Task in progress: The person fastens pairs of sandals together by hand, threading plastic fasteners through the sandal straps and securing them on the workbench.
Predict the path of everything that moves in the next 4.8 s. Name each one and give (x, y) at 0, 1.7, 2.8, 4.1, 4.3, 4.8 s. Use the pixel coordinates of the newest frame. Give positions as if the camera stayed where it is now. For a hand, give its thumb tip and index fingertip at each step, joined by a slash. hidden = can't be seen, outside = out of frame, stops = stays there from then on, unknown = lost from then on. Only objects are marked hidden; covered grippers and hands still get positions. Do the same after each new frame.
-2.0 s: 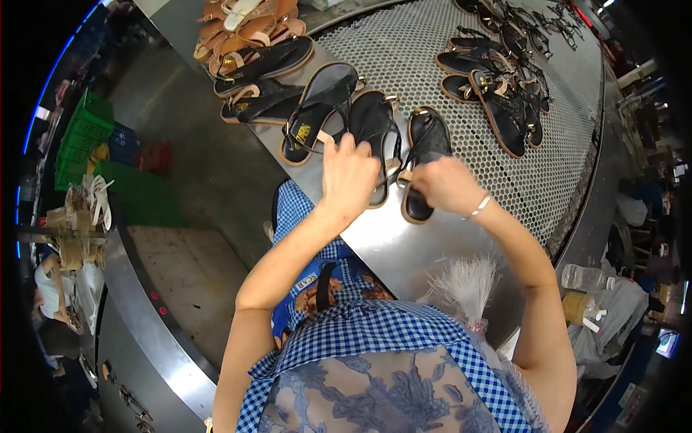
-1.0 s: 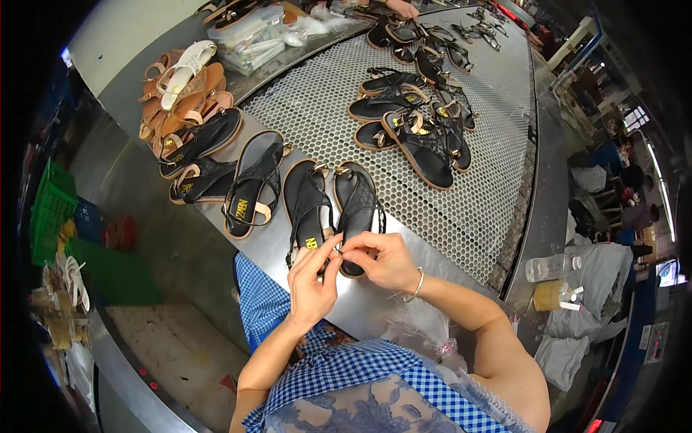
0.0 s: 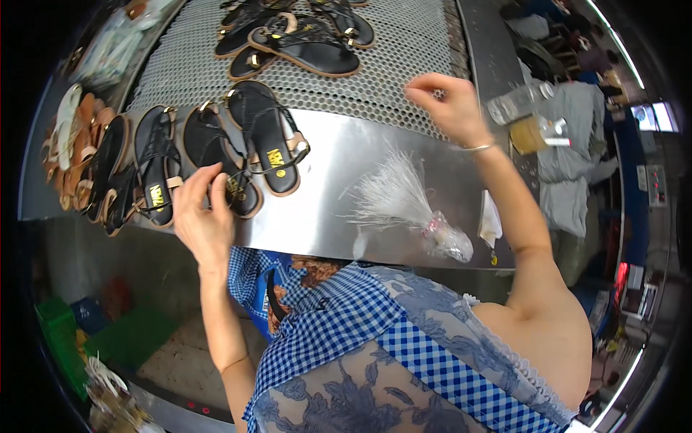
black thong sandal: (220, 160) (228, 173) (217, 165) (214, 166) (204, 166) (169, 249)
black thong sandal: (266, 135) (266, 146) (274, 157) (271, 156) (266, 162) (206, 218)
black thong sandal: (348, 22) (348, 22) (348, 22) (348, 22) (348, 22) (337, 55)
left hand: (220, 176)/(216, 166) (247, 172)/(249, 150) (248, 170)/(245, 168) (229, 167)/(229, 167) (262, 160)/(227, 148) (144, 249)/(132, 232)
right hand: (409, 93)/(407, 88) (282, 196)/(267, 173) (272, 154)/(257, 142) (264, 151)/(257, 140) (384, 145)/(373, 130) (312, 93)/(336, 34)

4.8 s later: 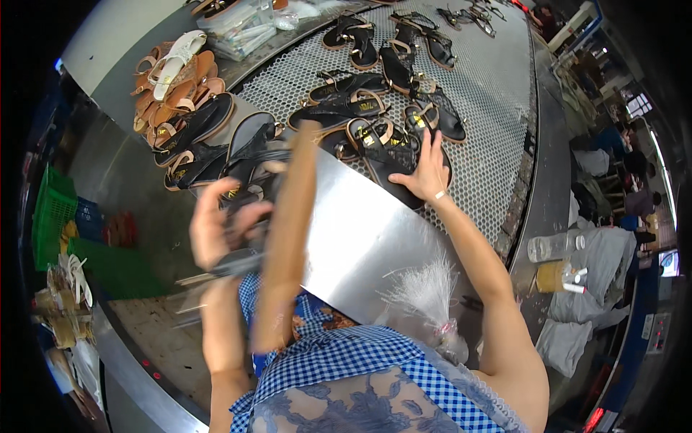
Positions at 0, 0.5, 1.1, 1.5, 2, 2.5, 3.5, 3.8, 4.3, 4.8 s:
black thong sandal: (384, 160) (453, 64) (318, 228) (292, 225) (297, 218) (297, 218) (293, 211) (291, 211) (264, 210) hidden
black thong sandal: (430, 146) (470, 111) (368, 233) (346, 228) (354, 221) (354, 221) (361, 212) (362, 213) (326, 228) hidden
black thong sandal: (336, 113) (336, 113) (336, 113) (336, 113) (336, 113) (336, 113) (336, 113) (336, 113) (336, 113) (408, 85)
black thong sandal: (348, 86) (348, 86) (348, 86) (348, 86) (348, 86) (348, 86) (348, 86) (348, 86) (348, 86) (397, 67)
clear plastic fastener: hidden hidden hidden hidden hidden (367, 220) (333, 242) (326, 245) hidden hidden
left hand: (215, 229)/(214, 208) (89, 323)/(75, 324) (310, 229)/(317, 212) (279, 230)/(280, 217) (355, 315)/(372, 307) (375, 292)/(392, 281) (325, 253)/(326, 233) (327, 255)/(321, 231) (268, 260)/(272, 253) (94, 412)/(97, 412)
right hand: (399, 172)/(439, 128) (489, 85)/(473, 70) (352, 183)/(324, 167) (338, 173)/(307, 145) (397, 269)/(405, 266) (383, 215)/(373, 207) (342, 249)/(337, 244) (338, 249)/(335, 244) (370, 123)/(374, 105) (430, 76)/(436, 78)

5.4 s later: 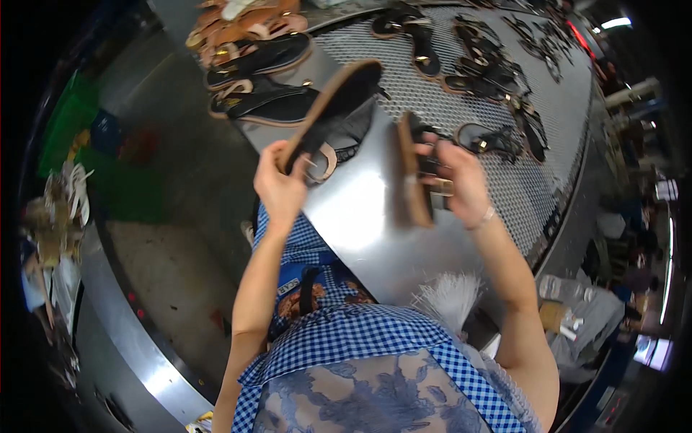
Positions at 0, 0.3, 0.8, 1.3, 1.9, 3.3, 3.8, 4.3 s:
black thong sandal: (330, 114) (364, 167) (364, 167) (364, 167) (364, 167) (364, 174) stops
black thong sandal: (489, 141) (480, 144) (419, 207) stops
clear plastic fastener: hidden hidden hidden (440, 273) (430, 280) (373, 225) stops
left hand: (306, 156)/(289, 146) (300, 178)/(289, 155) (351, 216)/(348, 182) (418, 312)/(450, 309) (422, 311)/(452, 309) (356, 226)/(361, 225) stops
right hand: (443, 141)/(426, 139) (488, 135)/(476, 113) (466, 196)/(456, 199) (443, 270)/(444, 272) (437, 276)/(444, 274) (382, 233)/(383, 234) (384, 228)/(383, 229) (389, 230)/(387, 231)

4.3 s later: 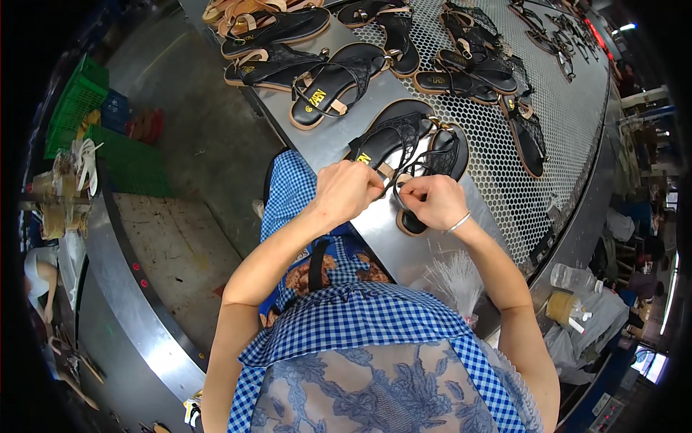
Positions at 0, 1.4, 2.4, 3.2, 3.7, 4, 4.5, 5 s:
black thong sandal: (387, 141) (395, 130) (404, 135) hidden hidden hidden hidden hidden
black thong sandal: hidden hidden (615, 190) (588, 180) (591, 126) (547, 87) (281, 63) (200, 218)
clear plastic fastener: (393, 188) (410, 190) hidden hidden hidden hidden hidden hidden
left hand: (375, 189)/(377, 186) (392, 180)/(390, 177) (405, 180)/(419, 127) (92, 173)/(83, 160) (68, 140)/(61, 120) (447, 146)/(473, 86) (310, 139)/(299, 105) (225, 222)/(230, 210)
right hand: (408, 197)/(405, 198) (437, 193)/(432, 186) (493, 161)/(493, 154) (579, 180)/(574, 175) (581, 123)/(578, 130) (502, 86)/(503, 98) (375, 93)/(368, 79) (346, 164)/(342, 159)

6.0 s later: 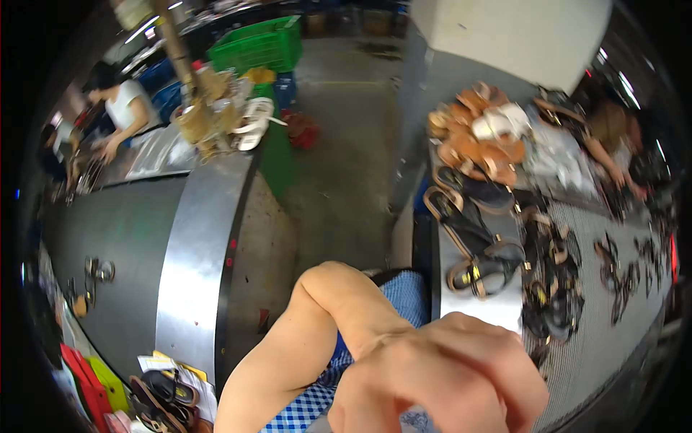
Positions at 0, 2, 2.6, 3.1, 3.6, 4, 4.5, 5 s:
black thong sandal: hidden (515, 385) (515, 385) (515, 385) (515, 385) (515, 385) (498, 381) (496, 379)
black thong sandal: hidden (605, 314) (507, 338) (507, 338) (507, 338) (504, 335) (489, 333) (488, 335)
black thong sandal: hidden (605, 298) (544, 289) stops
clear plastic fastener: hidden hidden hidden (509, 342) (520, 359) (511, 376) (468, 377) (470, 374)
left hand: outside (499, 397)/(495, 398) (497, 391)/(512, 377) (504, 347)/(509, 338) (468, 360)/(471, 361) (468, 338)/(476, 333) (448, 369)/(452, 359) (453, 375)/(465, 364)
right hand: (494, 338)/(499, 330) (605, 323)/(606, 313) (538, 320)/(536, 308) (508, 348)/(503, 343) (529, 360)/(524, 359) (518, 376)/(516, 377) (472, 384)/(471, 385) (470, 380)/(471, 379)

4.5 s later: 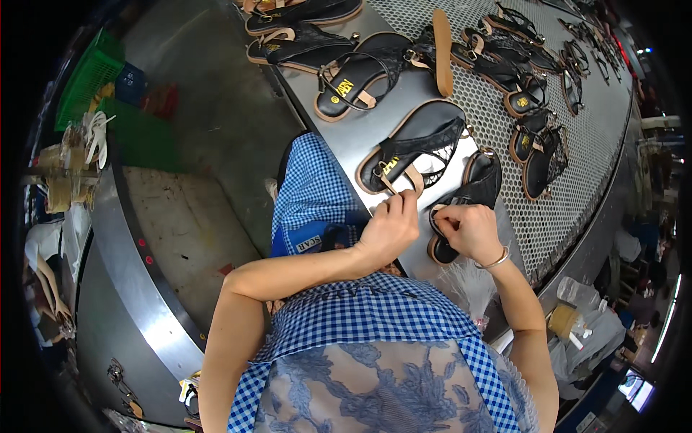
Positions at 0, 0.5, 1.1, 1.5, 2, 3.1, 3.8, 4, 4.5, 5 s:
black thong sandal: (413, 147) (411, 150) (405, 159) (407, 156) (414, 159) (414, 164) (418, 161) (421, 146) (427, 170) (432, 159)
clear plastic fastener: (431, 214) (432, 210) (387, 142) (386, 129) (391, 133) (389, 137) (457, 216) (452, 217) (437, 213) (437, 201)
left hand: (401, 216)/(397, 201) (410, 221)/(415, 201) (371, 154)/(378, 165) (362, 145)/(374, 160) (355, 144)/(366, 164) (348, 136)/(364, 162) (391, 171)/(395, 162) (395, 192)/(393, 185) (409, 204)/(407, 198) (431, 209)/(445, 188)
right hand: (442, 220)/(442, 222) (437, 217)/(437, 216) (398, 141)/(394, 132) (396, 131)/(393, 131) (404, 135)/(398, 135) (399, 136)/(400, 134) (468, 219)/(467, 215) (460, 225)/(456, 222) (452, 224)/(451, 221) (445, 209)/(444, 202)

